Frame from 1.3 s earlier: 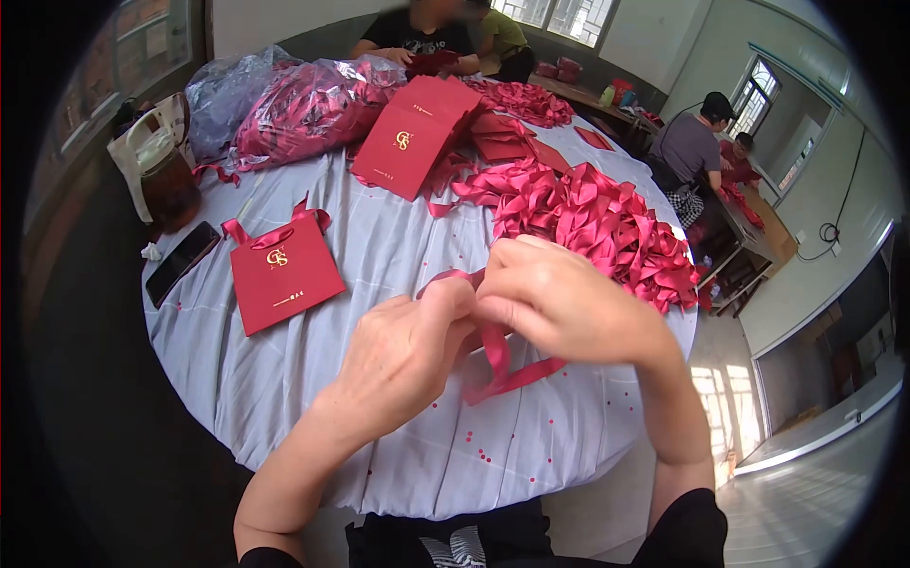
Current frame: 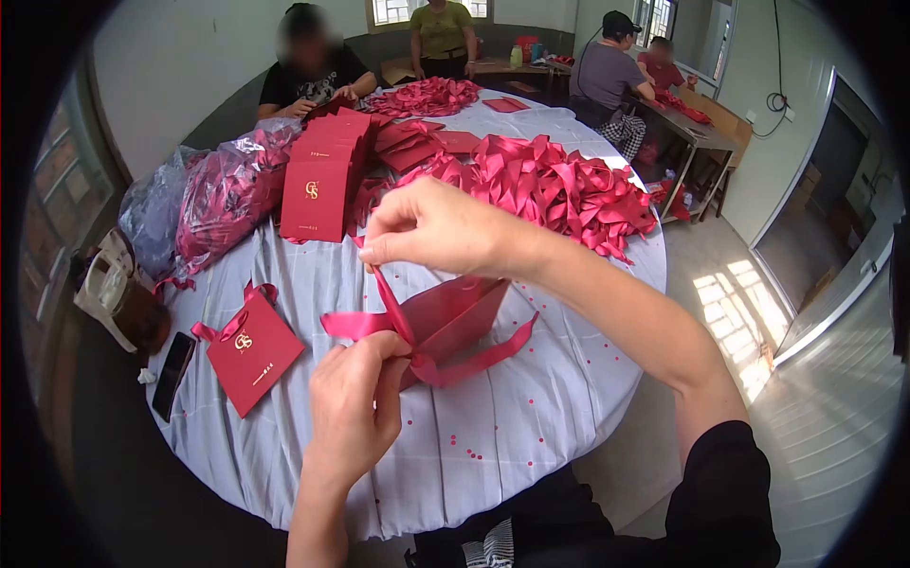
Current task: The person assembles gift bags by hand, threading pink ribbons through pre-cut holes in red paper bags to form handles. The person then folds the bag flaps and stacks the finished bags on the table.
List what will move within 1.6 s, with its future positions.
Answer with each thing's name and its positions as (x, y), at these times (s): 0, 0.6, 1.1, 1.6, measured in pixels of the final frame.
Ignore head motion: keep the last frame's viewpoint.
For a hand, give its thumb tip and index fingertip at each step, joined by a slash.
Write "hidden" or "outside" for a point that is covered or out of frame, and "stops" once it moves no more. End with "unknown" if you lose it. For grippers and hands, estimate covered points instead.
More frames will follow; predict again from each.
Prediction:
red paper gift bag: (449, 324) (448, 323) (445, 327) (396, 308)
pink satin ribbon: (394, 310) (361, 298) (349, 288) hidden
left hand: (394, 363)/(397, 348) (415, 364)/(398, 353) (406, 360)/(403, 335) (341, 325)/(334, 318)
right hand: (366, 259)/(372, 263) (309, 233)/(314, 241) (301, 222)/(304, 224) (376, 343)/(398, 325)

